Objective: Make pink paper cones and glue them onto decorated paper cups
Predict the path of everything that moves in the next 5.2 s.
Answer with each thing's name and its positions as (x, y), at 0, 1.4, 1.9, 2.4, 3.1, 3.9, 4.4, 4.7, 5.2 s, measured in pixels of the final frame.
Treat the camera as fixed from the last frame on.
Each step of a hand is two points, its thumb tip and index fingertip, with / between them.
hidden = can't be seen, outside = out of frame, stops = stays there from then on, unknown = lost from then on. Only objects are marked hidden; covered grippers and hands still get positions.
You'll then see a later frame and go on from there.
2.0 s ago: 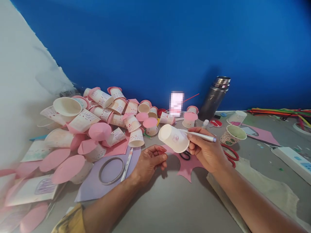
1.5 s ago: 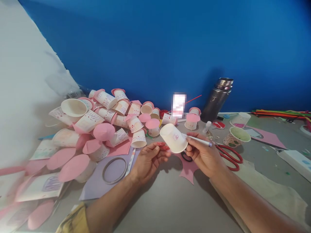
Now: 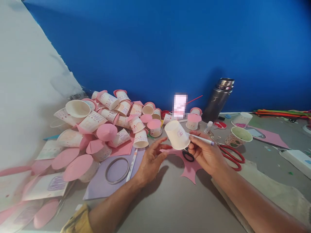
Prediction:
white paper cup with purple drawings: (177, 135) (174, 152) (173, 152) (173, 152) (176, 160) (188, 147) (182, 145) (178, 154) (173, 148)
white marker with pale lavender end: (201, 139) (213, 143) (205, 151) (201, 152) (193, 140) (209, 135) (198, 135) (193, 140) (208, 127)
left hand: (169, 151)/(168, 143) (176, 162)/(180, 160) (178, 161)/(178, 157) (178, 162)/(178, 157) (164, 162)/(183, 175) (169, 151)/(165, 160) (168, 150)/(167, 145) (179, 166)/(172, 146) (172, 156)/(166, 142)
right hand: (189, 136)/(191, 134) (200, 141)/(196, 139) (193, 148)/(188, 148) (190, 149)/(187, 150) (189, 141)/(182, 135) (197, 128)/(189, 132) (191, 132)/(188, 131) (184, 142)/(184, 134) (200, 128)/(200, 121)

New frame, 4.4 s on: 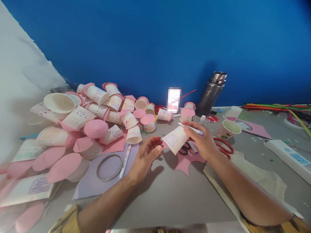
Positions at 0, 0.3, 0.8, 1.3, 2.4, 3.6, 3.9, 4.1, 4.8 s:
white paper cup with purple drawings: (176, 139) (172, 148) (166, 142) (164, 142) (162, 135) (161, 139) (162, 139) (163, 139) (164, 139)
white marker with pale lavender end: (191, 129) (186, 134) (201, 121) (196, 139) hidden hidden hidden hidden hidden
white marker with purple end: (192, 146) (192, 146) (192, 146) (192, 146) (192, 138) (183, 147) (184, 146) (184, 145) (190, 141)
left hand: (162, 145)/(161, 140) (172, 160)/(166, 141) (166, 151)/(159, 137) (162, 149)/(156, 136) (155, 141)/(159, 137) (164, 148)/(162, 138) (163, 148)/(163, 138) (164, 150)/(163, 139) (161, 147)/(165, 140)
right hand: (184, 126)/(182, 125) (177, 136)/(177, 128) (193, 122)/(194, 115) (200, 143)/(188, 138) (191, 133)/(181, 125) (179, 147)/(176, 148) (180, 146)/(177, 148) (181, 145)/(177, 146) (187, 142)/(183, 144)

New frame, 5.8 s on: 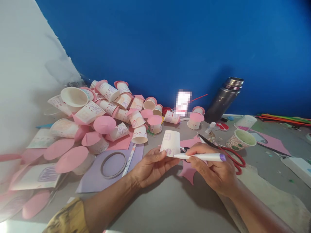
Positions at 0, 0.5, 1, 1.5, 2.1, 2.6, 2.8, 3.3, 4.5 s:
white marker with purple end: (200, 157) (204, 155) (209, 152) (209, 154) (209, 152) (214, 151) (215, 152) (216, 155) (222, 153)
left hand: (167, 151)/(175, 147) (165, 149)/(178, 148) (165, 147)/(180, 150) (166, 147)/(181, 150) (167, 148)/(178, 148) (163, 145)/(178, 148) (163, 145)/(177, 147) (167, 145)/(180, 149) (159, 141)/(180, 151)
right hand: (191, 155)/(187, 156) (194, 154)/(189, 155) (197, 152)/(192, 154) (195, 153)/(191, 154) (196, 154)/(192, 155) (199, 152)/(193, 154) (197, 153)/(193, 158) (196, 156)/(189, 156) (200, 151)/(196, 155)

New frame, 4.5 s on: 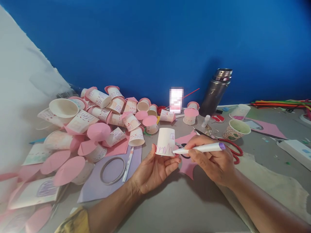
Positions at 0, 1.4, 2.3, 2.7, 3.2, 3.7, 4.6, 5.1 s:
white paper cup with purple drawings: (166, 142) (167, 142) (165, 145) (170, 148) (174, 143) (169, 144) (162, 138) (163, 139)
white marker with purple end: (199, 149) (204, 146) (186, 137) (174, 130) (174, 130) (182, 134) (164, 161) (167, 161)
left hand: (155, 142)/(175, 149) (158, 145)/(176, 152) (170, 157)/(157, 136) (166, 158)/(158, 136) (160, 145)/(165, 148) (161, 152)/(164, 152) (158, 148)/(159, 148) (158, 148)/(159, 148)
right hand: (192, 148)/(188, 152) (192, 147)/(188, 151) (188, 144)/(180, 131) (181, 143)/(176, 137) (183, 145)/(181, 131) (185, 143)/(182, 127) (175, 158)/(169, 154) (176, 157)/(171, 155)

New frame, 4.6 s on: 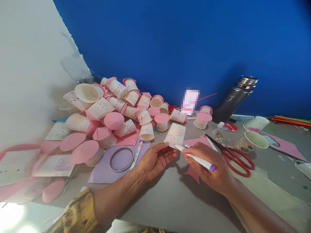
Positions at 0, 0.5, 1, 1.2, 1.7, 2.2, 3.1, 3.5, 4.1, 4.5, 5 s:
white paper cup with purple drawings: (175, 136) (176, 137) (176, 136) (175, 136) (177, 137) (178, 138) (176, 141) (183, 149) (187, 149) stops
white marker with purple end: (195, 157) (200, 158) (213, 140) (207, 142) (218, 157) (210, 160) (209, 145) hidden hidden hidden hidden
left hand: (168, 145)/(171, 145) (169, 145)/(171, 146) (167, 143)/(170, 143) (167, 142)/(170, 140) (167, 143)/(170, 142) (168, 144)/(171, 144) (166, 142)/(169, 143) (172, 146)/(176, 145) (181, 150)/(182, 151) (177, 149)/(177, 149) (177, 148)/(177, 151)
right hand: (189, 158)/(184, 153) (190, 157)/(186, 154) (206, 140)/(200, 135) (212, 150)/(196, 141) (198, 156)/(194, 151) (194, 159)/(188, 155) (209, 148)/(205, 147) (197, 153)/(190, 136) (196, 146)/(190, 142) (200, 136)/(195, 136) (205, 133)/(200, 139)

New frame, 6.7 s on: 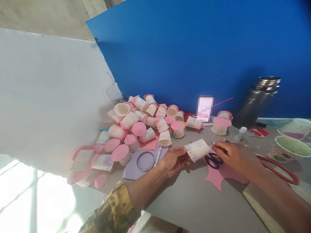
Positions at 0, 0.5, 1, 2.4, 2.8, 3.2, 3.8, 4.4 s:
white paper cup with purple drawings: (197, 150) (198, 150) (192, 144) (199, 147) (196, 145) (193, 142) (191, 140) (185, 136)
white marker with purple end: (217, 148) (217, 147) (217, 146) hidden (226, 151) stops
thin red paintbrush: (217, 104) (217, 104) (217, 104) (217, 104) (217, 104) (216, 103) (222, 96) (250, 131)
left hand: (189, 149)/(189, 152) (188, 152)/(188, 153) (186, 148)/(188, 148) (188, 149)/(191, 149) (187, 148)/(187, 148) (185, 146)/(185, 147) (182, 144)/(183, 145) (181, 142)/(180, 143)

